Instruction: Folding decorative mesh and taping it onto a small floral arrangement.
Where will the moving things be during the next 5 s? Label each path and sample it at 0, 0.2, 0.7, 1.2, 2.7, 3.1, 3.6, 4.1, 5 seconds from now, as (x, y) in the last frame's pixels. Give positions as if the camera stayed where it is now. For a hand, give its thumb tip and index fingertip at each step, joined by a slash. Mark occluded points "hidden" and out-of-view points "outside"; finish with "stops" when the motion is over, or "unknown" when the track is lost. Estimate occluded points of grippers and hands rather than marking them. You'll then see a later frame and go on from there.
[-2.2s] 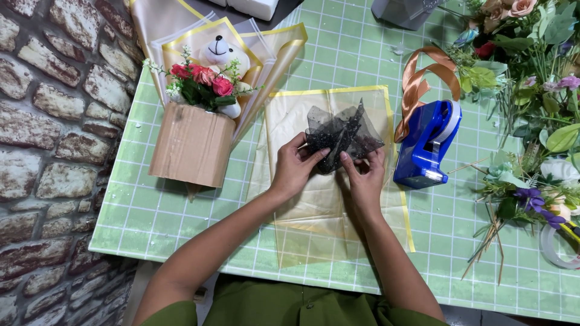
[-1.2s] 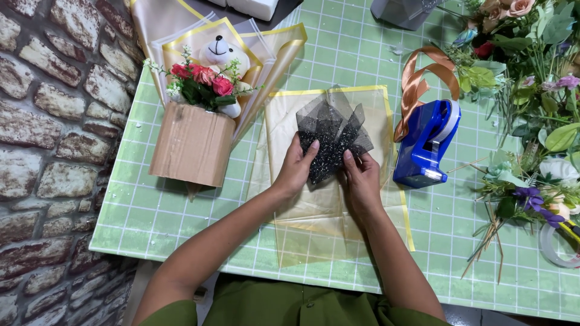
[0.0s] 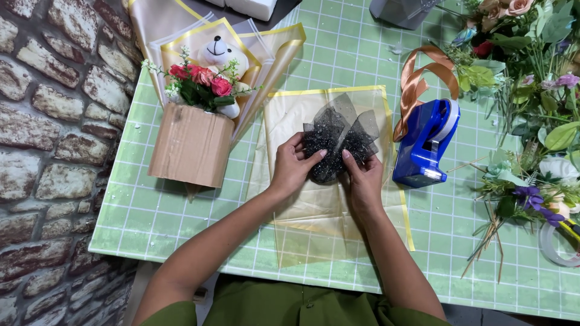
black speckled mesh: (337, 141) (343, 140) (369, 135) (331, 144) (322, 137) (325, 135) (337, 152) (340, 150) (334, 149)
left hand: (330, 154)/(322, 135) (331, 153)/(317, 129) (322, 143)/(319, 133) (301, 138)/(292, 107) (300, 137)/(291, 101) (295, 138)/(294, 99) (301, 157)/(321, 131) (299, 160)/(313, 112) (321, 156)/(325, 141)
right hand: (341, 146)/(350, 144) (344, 145)/(358, 146) (383, 153)/(397, 158) (314, 181)/(318, 148) (331, 177)/(318, 163) (323, 179)/(312, 173) (331, 160)/(333, 147) (331, 159)/(325, 149) (326, 161)/(344, 128)

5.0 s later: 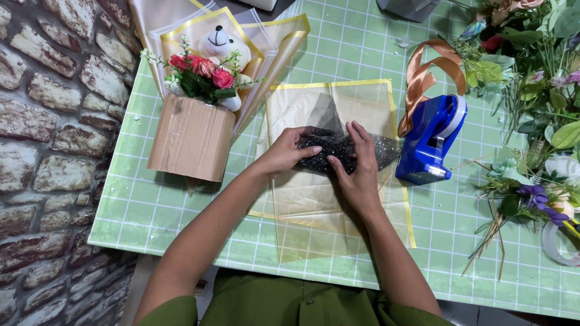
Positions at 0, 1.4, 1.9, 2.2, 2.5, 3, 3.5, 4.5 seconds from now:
black speckled mesh: (337, 145) (317, 112) (320, 118) (319, 117) (318, 114) (326, 113) (338, 134) (339, 141)
left hand: (323, 152)/(328, 136) (297, 132)/(291, 128) (326, 139)/(320, 131) (318, 146)/(313, 135) (321, 137)/(321, 134) (327, 137)/(328, 145) (316, 132)/(318, 134) (334, 141)/(331, 139)
right hand: (328, 157)/(347, 123) (346, 148)/(343, 149) (331, 156)/(348, 132) (326, 160)/(339, 134) (311, 169)/(312, 148) (324, 160)/(318, 150) (346, 148)/(354, 140) (327, 156)/(349, 144)

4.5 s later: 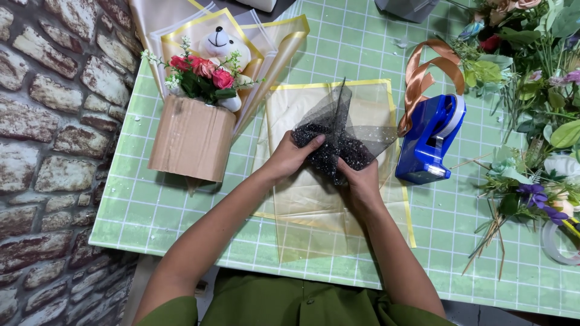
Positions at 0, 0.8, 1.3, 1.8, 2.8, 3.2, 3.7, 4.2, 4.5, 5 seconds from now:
black speckled mesh: (339, 141) (356, 135) (328, 134) (338, 138) (310, 149) (311, 152) (310, 152) (332, 126) (335, 125) (341, 126)
left hand: (334, 141)/(332, 140) (340, 156)/(335, 130) (311, 137)/(317, 144) (329, 135)/(338, 142) (296, 119)/(295, 126) (297, 132)/(300, 131) (299, 139)/(301, 130) (310, 140)/(316, 129) (312, 138)/(320, 128) (307, 121)/(326, 121)
right hand: (327, 156)/(349, 144) (348, 146)/(370, 140) (320, 164)/(331, 166) (342, 151)/(344, 136) (331, 162)/(324, 151) (338, 161)/(322, 161) (334, 168)/(313, 173) (345, 146)/(343, 150) (349, 142)/(351, 149) (341, 147)/(354, 139)

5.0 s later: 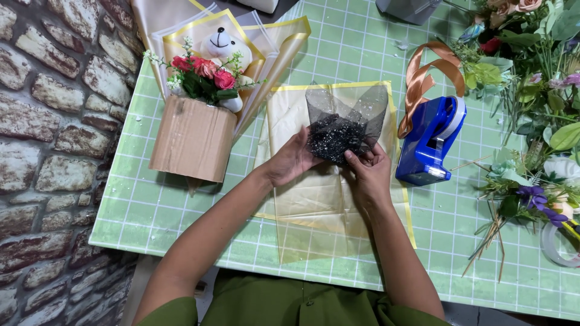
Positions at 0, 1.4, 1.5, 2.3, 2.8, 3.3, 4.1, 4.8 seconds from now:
black speckled mesh: (343, 128) (345, 142) (345, 142) (342, 128) (339, 128) (335, 124) (344, 124) (316, 130)
left hand: (309, 122)/(328, 122) (322, 135)/(323, 128) (321, 131)/(322, 125) (335, 148)/(339, 136) (302, 117)/(312, 122) (297, 119)/(280, 98) (297, 110)/(282, 98) (294, 126)/(267, 93)
right hand: (342, 148)/(355, 140) (350, 143)/(354, 146) (351, 143)/(355, 146) (329, 161)/(340, 139) (367, 147)/(388, 139) (364, 147)/(390, 131) (353, 150)/(361, 145) (352, 153)/(342, 151)

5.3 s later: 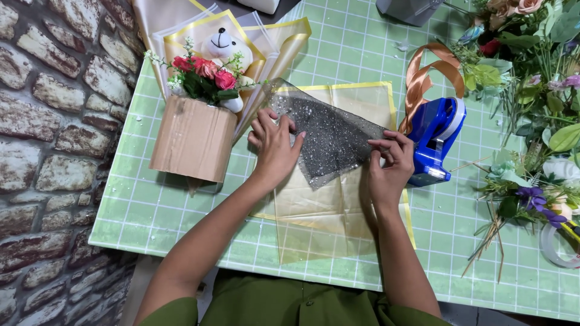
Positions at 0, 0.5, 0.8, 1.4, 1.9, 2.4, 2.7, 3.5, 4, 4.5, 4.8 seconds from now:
black speckled mesh: (326, 134) (325, 135) (328, 142) (290, 182) (326, 148) (321, 121) (320, 123) (313, 130) (315, 124) stops
left hand: (302, 134)/(292, 132) (295, 136)/(282, 102) (293, 144)/(310, 127) (308, 161)/(313, 175) (311, 136)/(321, 127) (330, 155)/(334, 150) (333, 169)/(339, 154) (335, 173)/(331, 161) (329, 158)/(330, 157) stops
right hand: (378, 147)/(371, 142) (360, 150)/(358, 141) (369, 144)/(367, 139) (340, 154)/(354, 137) (384, 151)/(391, 128) (365, 153)/(357, 140) (371, 150)/(366, 138) (350, 152)/(377, 125) (348, 152)/(365, 132) (337, 156)/(335, 148) (339, 156)/(334, 146)

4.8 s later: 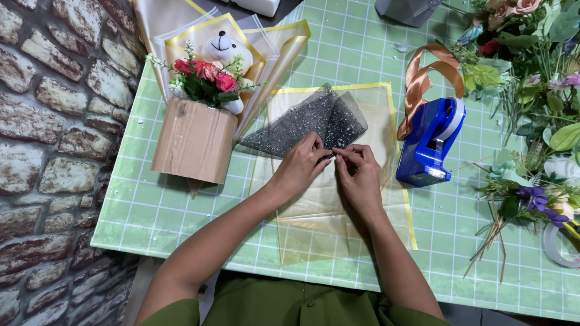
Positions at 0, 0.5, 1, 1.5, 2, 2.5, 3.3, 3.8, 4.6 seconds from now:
black speckled mesh: (314, 124) (322, 125) (345, 124) (349, 125) (353, 126) (344, 129) (341, 135) (341, 139) (337, 139)
left hand: (327, 161)/(327, 157) (334, 159)/(331, 160) (327, 140)/(308, 146) (328, 144)/(325, 132) (333, 151)/(335, 142) (340, 148)/(304, 124) (331, 141)/(321, 139) (336, 149)/(324, 150) (335, 156)/(320, 147)
right hand: (339, 157)/(334, 148) (342, 150)/(333, 164) (357, 145)/(359, 154) (348, 149)/(350, 156) (349, 154)/(343, 150) (336, 160)/(330, 154) (340, 145)/(350, 146) (329, 144)/(351, 145) (327, 148)/(342, 143)

